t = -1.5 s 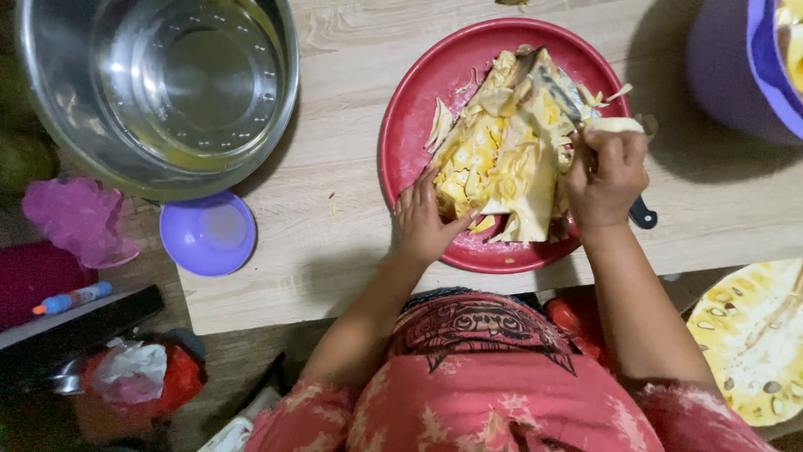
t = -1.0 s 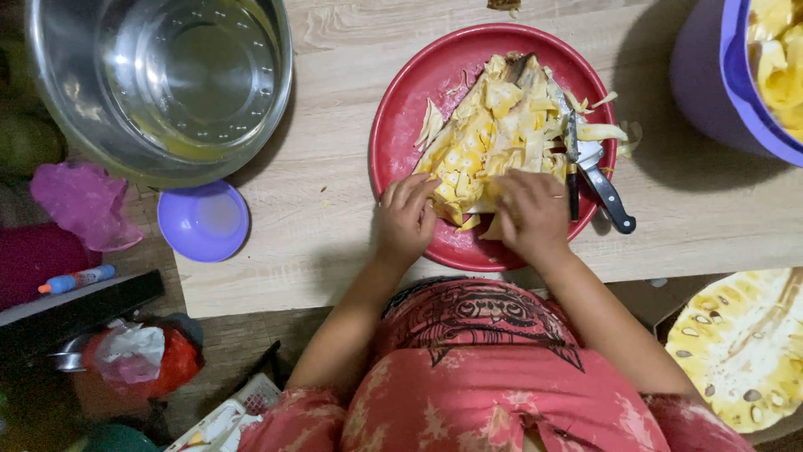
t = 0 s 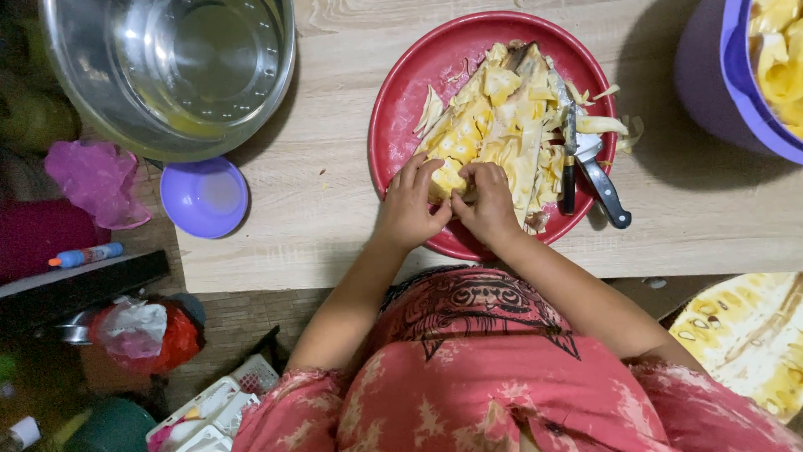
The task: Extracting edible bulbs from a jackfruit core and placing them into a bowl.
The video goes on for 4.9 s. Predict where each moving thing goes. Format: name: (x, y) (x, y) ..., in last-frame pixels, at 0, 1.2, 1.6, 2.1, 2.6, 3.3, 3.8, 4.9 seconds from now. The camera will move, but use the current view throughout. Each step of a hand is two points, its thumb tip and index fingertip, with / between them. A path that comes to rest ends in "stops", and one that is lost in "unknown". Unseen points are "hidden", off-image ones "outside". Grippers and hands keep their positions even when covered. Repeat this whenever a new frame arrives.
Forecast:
left hand: (446, 205)/(442, 163) (447, 195)/(449, 168) (445, 208)/(454, 177) (434, 216)/(449, 179) (438, 216)/(442, 204) (457, 213)/(430, 194) (449, 210)/(428, 191) (459, 223)/(459, 225)
right hand: (454, 195)/(463, 177) (466, 205)/(457, 189) (461, 212)/(453, 190) (446, 212)/(455, 212) (462, 193)/(465, 186) stops

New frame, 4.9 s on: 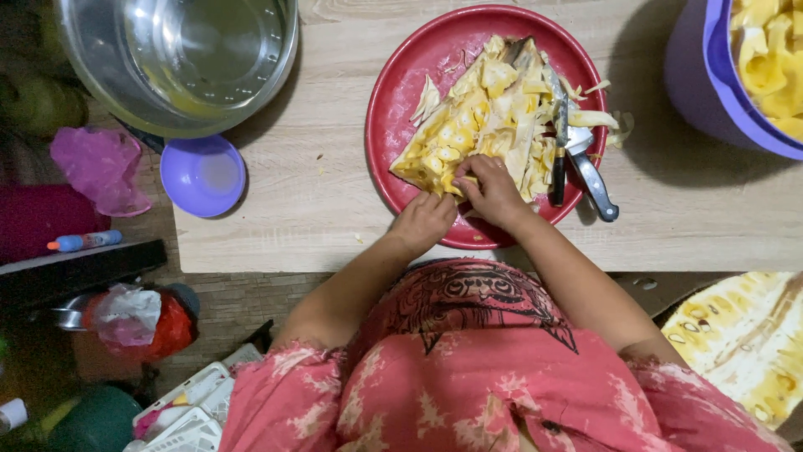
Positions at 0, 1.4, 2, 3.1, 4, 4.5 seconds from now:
left hand: (451, 209)/(451, 211) (425, 177)/(441, 162) (418, 189)/(432, 167) (409, 202)/(412, 181) (436, 180)/(441, 176) (433, 181)/(435, 179)
right hand: (454, 181)/(457, 172) (446, 206)/(442, 196) (473, 197)/(469, 189) unknown

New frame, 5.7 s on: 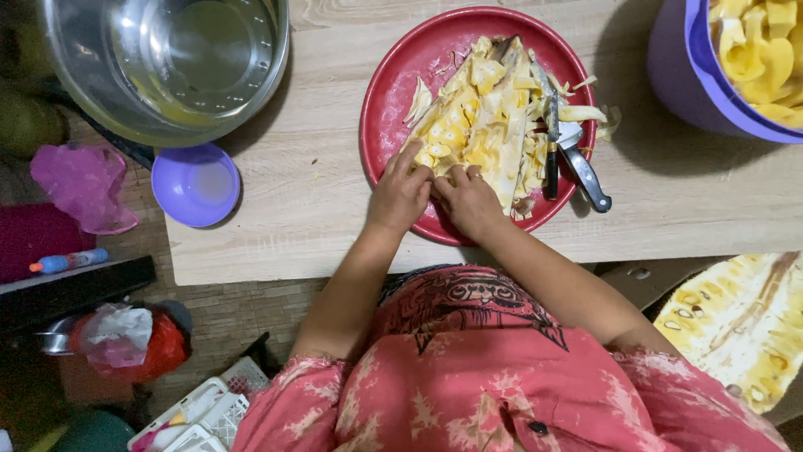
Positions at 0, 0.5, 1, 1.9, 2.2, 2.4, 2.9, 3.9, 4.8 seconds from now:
yellow jackfruit bulb: hidden (446, 173) (503, 190) (467, 162) (468, 168) (462, 164) (453, 173) (398, 135) hidden
left hand: (427, 181)/(429, 176) (427, 181)/(429, 177) (444, 184)/(445, 177) (466, 185)/(469, 146) (460, 180)/(471, 151) (446, 171)/(459, 142) (456, 178)/(456, 155) (389, 129)/(393, 116) (423, 165)/(410, 152)
right hand: (438, 194)/(442, 184) (444, 200)/(445, 192) (513, 180)/(496, 170) (479, 171)/(489, 148) (487, 163)/(486, 157) (486, 156)/(483, 155) (475, 165)/(481, 162) (493, 183)/(496, 169) (679, 62)/(733, 34)

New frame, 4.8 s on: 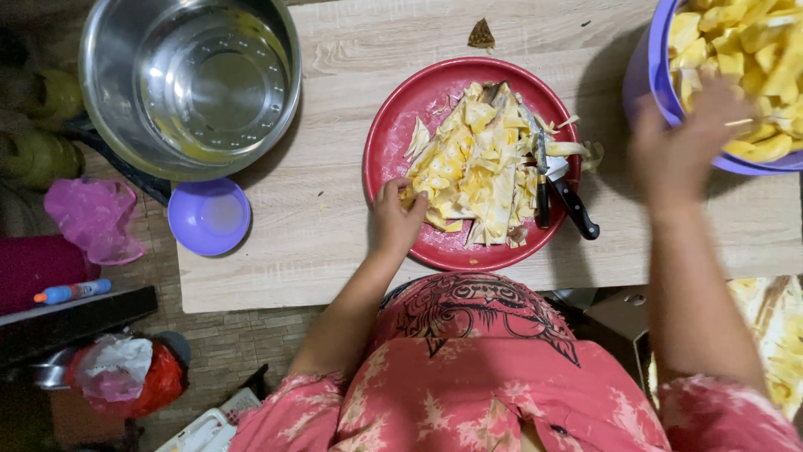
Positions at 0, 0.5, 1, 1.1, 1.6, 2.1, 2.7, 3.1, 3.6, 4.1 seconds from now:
jackfruit section: (474, 161) (474, 155) (472, 152) (471, 153) (461, 155) (465, 158) (465, 161) (460, 167) (457, 172) (452, 166)
small black-handled knife: (541, 177) (541, 177) (541, 177) (541, 177) (541, 177) (541, 177) (541, 177) (541, 177) (538, 174) (461, 227)
left hand: (425, 195)/(413, 184) (423, 196)/(413, 184) (434, 198)/(416, 182) (430, 195)/(413, 180) (413, 213)/(400, 190) (426, 220)/(432, 205) (419, 221)/(424, 214) (420, 236)/(423, 218) (423, 239)/(419, 224) (423, 239)/(419, 225)
right hand: (654, 103)/(698, 80) (435, 221)/(435, 213) (447, 204)/(445, 193) (443, 195)/(437, 182) (442, 193)/(435, 177) (441, 194)/(434, 175) (444, 194)/(437, 175) (469, 192)/(468, 174) (537, 200)/(547, 178) (466, 235)/(468, 222)

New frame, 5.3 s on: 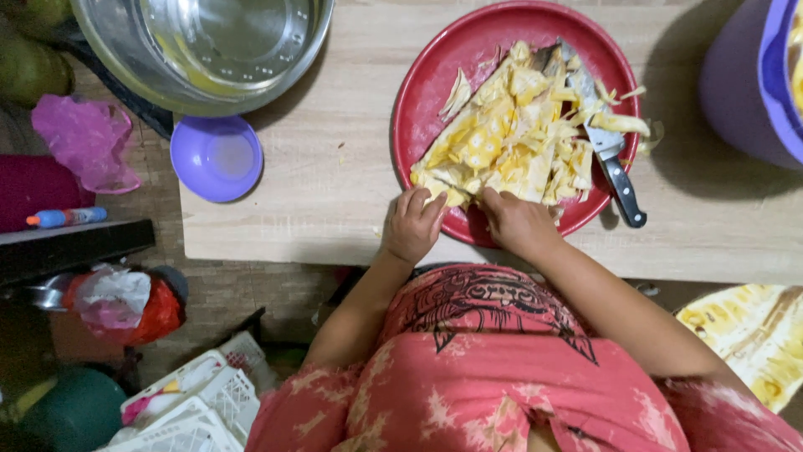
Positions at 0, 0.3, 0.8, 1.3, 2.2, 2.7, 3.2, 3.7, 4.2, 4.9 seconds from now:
small black-handled knife: (479, 201) (478, 203) (483, 213) (529, 186) (545, 138) (581, 131) stops
yellow jackfruit bulb: hidden hidden hidden hidden (385, 174) (488, 176) (496, 171) (518, 179) (502, 167) (486, 159)
left hand: (445, 210)/(443, 197) (445, 210)/(442, 197) (442, 211)/(437, 199) (445, 210)/(443, 187) (393, 179)/(391, 154) (475, 201)/(488, 156) (500, 183)/(503, 147) (524, 190)/(529, 136) (500, 169)/(502, 133) (478, 160)/(488, 118)
right hand: (484, 212)/(486, 208) (485, 219)/(486, 214) (491, 231)/(493, 228) (517, 207)/(530, 183) (537, 142)/(544, 120) (495, 180)/(523, 142) (567, 159)/(565, 144) (544, 159)/(533, 150) (520, 175)/(532, 153) (558, 151)/(554, 148)

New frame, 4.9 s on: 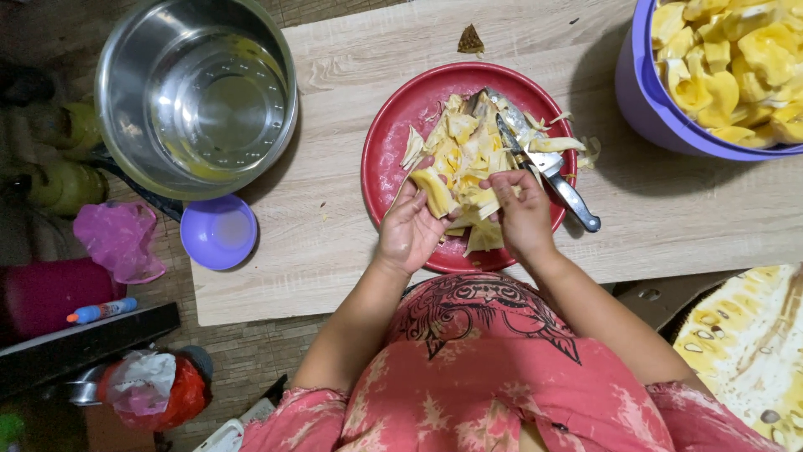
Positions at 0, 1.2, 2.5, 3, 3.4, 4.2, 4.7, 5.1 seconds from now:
yellow jackfruit bulb: (434, 192) (452, 214) (745, 107) hidden hidden hidden hidden hidden
left hand: (426, 194)/(430, 159) (466, 232)/(464, 166) (448, 207)/(444, 166) (423, 211)/(413, 186) (409, 194)/(407, 185) (399, 205)/(411, 198) (399, 214)/(418, 199) (404, 216)/(419, 196)
right hand: (499, 176)/(496, 173) (466, 212)/(466, 206) (715, 91)/(742, 86) (492, 186)/(491, 176) (425, 216)/(437, 195) (422, 217)/(432, 197) (428, 236)/(430, 222) (428, 225)/(416, 208)

